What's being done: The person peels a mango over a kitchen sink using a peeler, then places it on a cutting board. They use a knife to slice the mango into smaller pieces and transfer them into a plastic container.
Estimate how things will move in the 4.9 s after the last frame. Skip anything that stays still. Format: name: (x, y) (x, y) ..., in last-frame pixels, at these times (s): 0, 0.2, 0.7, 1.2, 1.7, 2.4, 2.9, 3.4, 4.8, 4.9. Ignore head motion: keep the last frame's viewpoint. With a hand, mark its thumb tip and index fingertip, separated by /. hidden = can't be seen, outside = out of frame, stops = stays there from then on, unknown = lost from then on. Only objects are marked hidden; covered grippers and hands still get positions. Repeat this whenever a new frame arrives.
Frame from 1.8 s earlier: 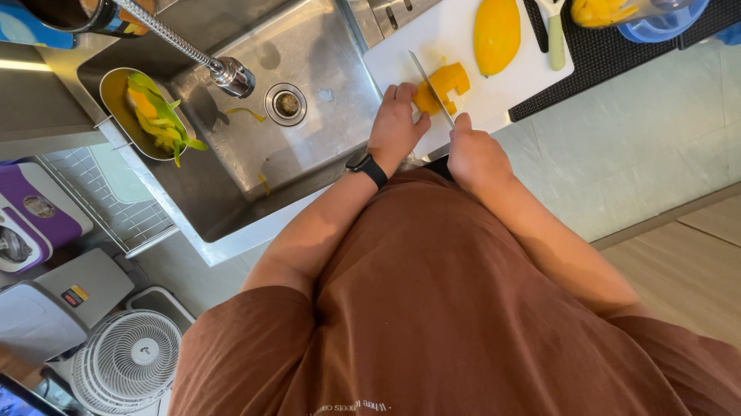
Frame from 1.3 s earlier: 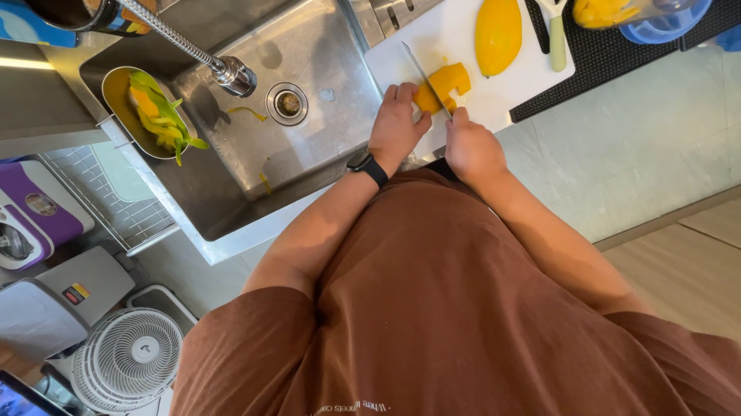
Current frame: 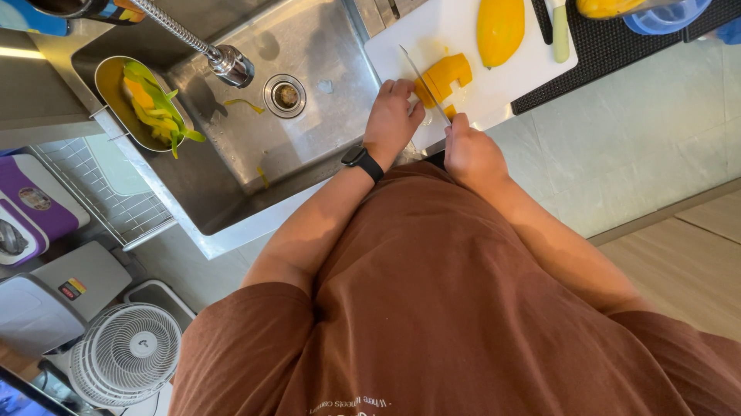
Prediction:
cleaver with wooden handle: (431, 94) (430, 94) (427, 90) (422, 85) (461, 57) (493, 135) (458, 113) (464, 114) outside (523, 18)
diced mango pieces: (443, 80) (443, 80) (443, 80) (442, 79) (435, 81) (445, 75) (444, 71) (448, 72) outside outside
left hand: (418, 106)/(412, 89) (417, 106)/(411, 88) (416, 105)/(410, 88) (422, 105)/(407, 86) (424, 108)/(411, 69) (442, 103)/(439, 57) (437, 99)/(435, 58) (400, 94)/(405, 62) (416, 107)/(433, 98) (416, 106)/(434, 97)
right hand: (450, 131)/(457, 134) (449, 131)/(456, 135) (447, 123)/(453, 128) (442, 121)/(451, 122) (477, 102)/(482, 95) (504, 162)/(499, 167) (464, 133)/(458, 139) (478, 132)/(469, 131) (539, 10)/(528, 19) (546, 57)/(540, 87)

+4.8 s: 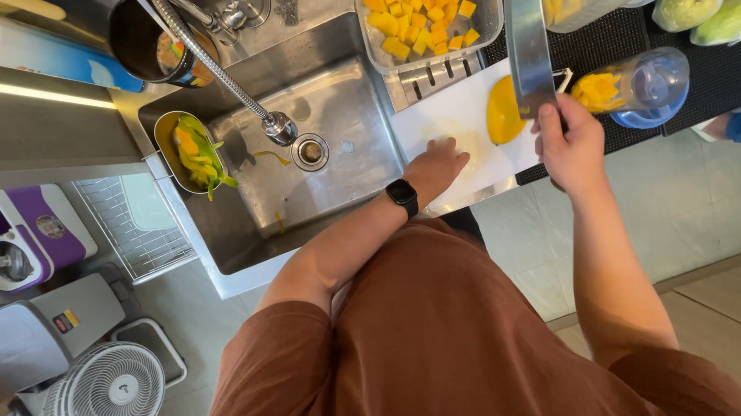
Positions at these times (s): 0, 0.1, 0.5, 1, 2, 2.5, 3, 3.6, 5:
cleaver with wooden handle: (531, 69) (533, 111) (501, 201) (468, 189) (481, 35) (604, 121) (591, 188) (662, 173) (425, 240)
large peeled mango: (504, 111) (504, 111) (504, 111) (504, 111) (504, 111) (518, 100) (526, 95) (494, 154) (437, 159)
left hand: (436, 172)/(451, 166) (436, 171)/(452, 165) (445, 179)/(444, 152) (454, 161)/(454, 152) (411, 30)/outside (524, 117)/(493, 76) (525, 129)/(510, 77) (480, 131)/(492, 122) (406, 105)/(445, 82)
right hand: (546, 106)/(537, 112) (553, 142)/(548, 165) (524, 220)/(514, 220) (486, 205)/(479, 206) (495, 57)/(490, 59) (608, 157)/(606, 179) (595, 218)/(593, 237) (638, 225)/(631, 229) (477, 274)/(491, 212)

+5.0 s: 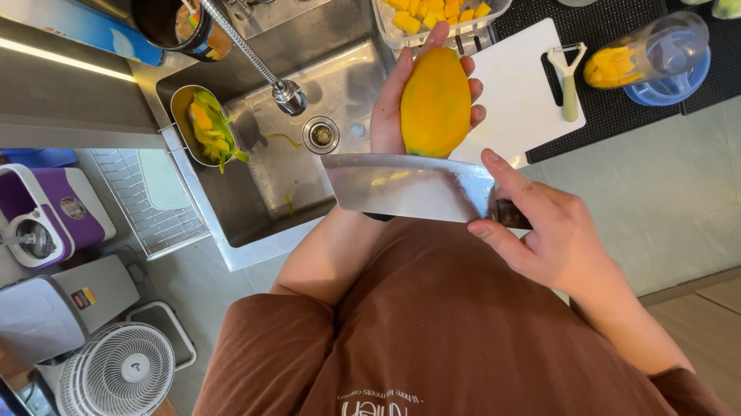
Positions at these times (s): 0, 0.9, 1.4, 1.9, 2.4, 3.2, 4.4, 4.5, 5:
cleaver with wooden handle: (423, 190) (433, 173) (454, 159) (391, 135) (389, 127) (373, 154) (387, 127) (380, 130) (458, 120)
large peeled mango: (435, 103) (399, 87) (388, 87) (410, 91) (427, 102) (408, 127) (428, 118) (422, 123) (409, 109)
left hand: (406, 52)/(446, 30) (378, 55)/(413, 33) (383, 56)/(419, 30) (398, 56)/(433, 27) (381, 89)/(439, 35) (396, 71)/(411, 59) (409, 159)/(445, 127) (421, 138)/(448, 98) (418, 132)/(416, 100)
right hand: (474, 225)/(488, 159) (474, 208)/(509, 117) (474, 192)/(504, 99) (464, 179)/(496, 95) (448, 174)/(495, 82) (448, 194)/(474, 112) (463, 168)/(495, 95) (455, 169)/(483, 99) (479, 150)/(520, 83)

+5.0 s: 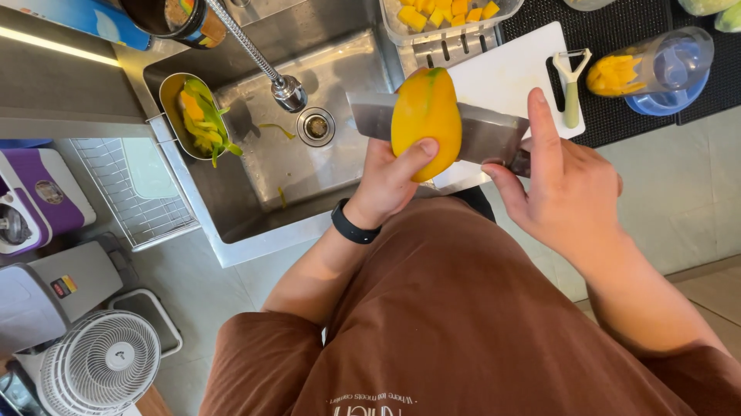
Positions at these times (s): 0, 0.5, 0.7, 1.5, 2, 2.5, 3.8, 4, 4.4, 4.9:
cleaver with wooden handle: (472, 133) (495, 142) (490, 127) (503, 145) (584, 137) (523, 160) (497, 131) (498, 126) (497, 129) (494, 137)
large peeled mango: (426, 122) (435, 137) (450, 123) (435, 103) (522, 70) (525, 86) stops
mango cheek slice: hidden hidden hidden (471, 119) (471, 119) (475, 110) (479, 133) (476, 147) (482, 134) (483, 135)
left hand: (432, 144)/(430, 109) (438, 163)/(443, 137) (460, 148)/(462, 140) (447, 105)/(425, 89) (512, 105)/(528, 57) (478, 136)/(461, 84) (457, 159)/(472, 121) (446, 147)/(479, 129) (480, 166)/(471, 109) (476, 167)/(471, 109)
right hand: (491, 163)/(541, 101) (515, 167)/(591, 114) (502, 159)/(571, 111) (512, 193)/(514, 172) (573, 186)/(582, 164) (543, 210)/(538, 188) (506, 169)/(509, 162) (508, 167)/(511, 162) (507, 169)/(510, 165) (508, 181)/(509, 180)

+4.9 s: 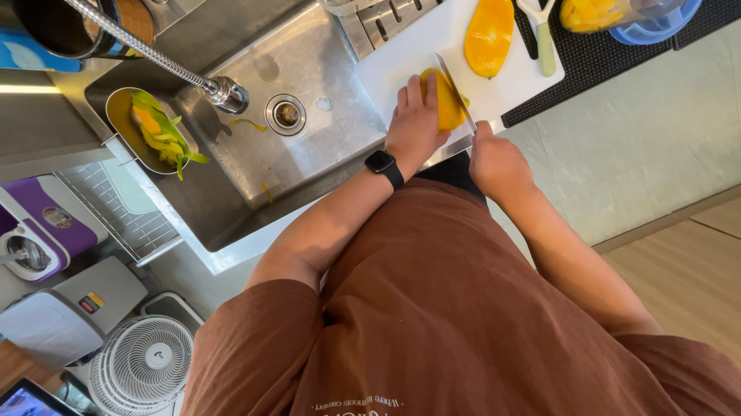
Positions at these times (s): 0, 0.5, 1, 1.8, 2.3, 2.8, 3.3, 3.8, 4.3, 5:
cleaver with wooden handle: (460, 99) (462, 102) (479, 90) (459, 90) (456, 99) (452, 103) (451, 83) (485, 78) (480, 105) (479, 117)
mango cheek slice: (446, 101) (434, 87) (448, 103) (445, 119) (436, 107) (436, 108) (443, 110) (457, 111) (477, 106) (477, 106)
thin mango trimmings: hidden hidden hidden hidden hidden (459, 108) (458, 87) (495, 81) (482, 90) (470, 107)
left hand: (448, 134)/(429, 72) (448, 118)/(411, 57) (431, 124)/(446, 73) (424, 123)/(435, 101) (433, 138)/(426, 80) (436, 137)/(425, 79) (430, 141)/(424, 90) (450, 104)/(444, 86) (472, 94)/(482, 89) (497, 27)/(496, 14)
right hand: (481, 147)/(482, 144) (479, 144)/(484, 130) (492, 135)/(496, 123) (474, 133)/(480, 125) (470, 141)/(478, 140) (467, 145)/(473, 148) (474, 132)/(476, 115) (514, 123)/(523, 97) (502, 124)/(502, 102) (506, 149)/(518, 126)

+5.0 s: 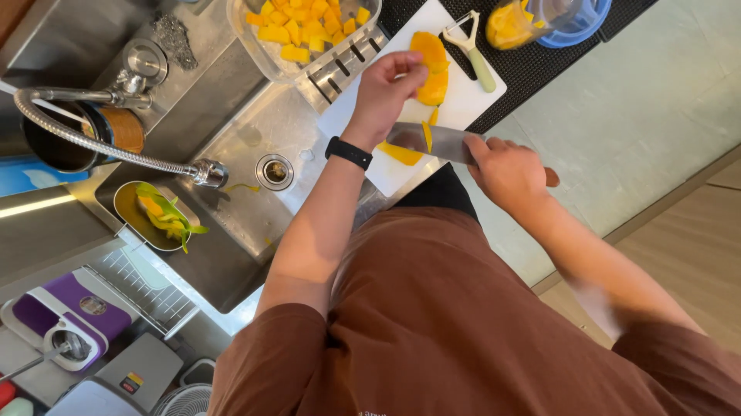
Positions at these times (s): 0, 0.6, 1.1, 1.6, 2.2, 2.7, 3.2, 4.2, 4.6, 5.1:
cleaver with wooden handle: (438, 142) (450, 138) (451, 145) (488, 174) (495, 160) (485, 167) (480, 155) (548, 156) (537, 162) (537, 166)
thin mango trimmings: (427, 135) (442, 130) (421, 83) (433, 126) (440, 124) (447, 123) (454, 114) hidden hidden hidden
left hand: (424, 67)/(422, 56) (458, 87)/(462, 44) (431, 90)/(432, 78) (435, 81)/(443, 82) (438, 125)/(438, 121) (432, 127)/(437, 122) (450, 120)/(453, 110) (451, 109)/(460, 108) (442, 134)/(453, 133) (451, 136)/(460, 139)
right hand: (470, 165)/(474, 143) (486, 161)/(489, 141) (487, 168)/(490, 145) (517, 202)/(517, 195) (512, 185)/(513, 200) (506, 187)/(509, 201) (497, 175)/(500, 189) (566, 185)/(569, 203) (551, 190)/(552, 206) (550, 195)/(555, 211)

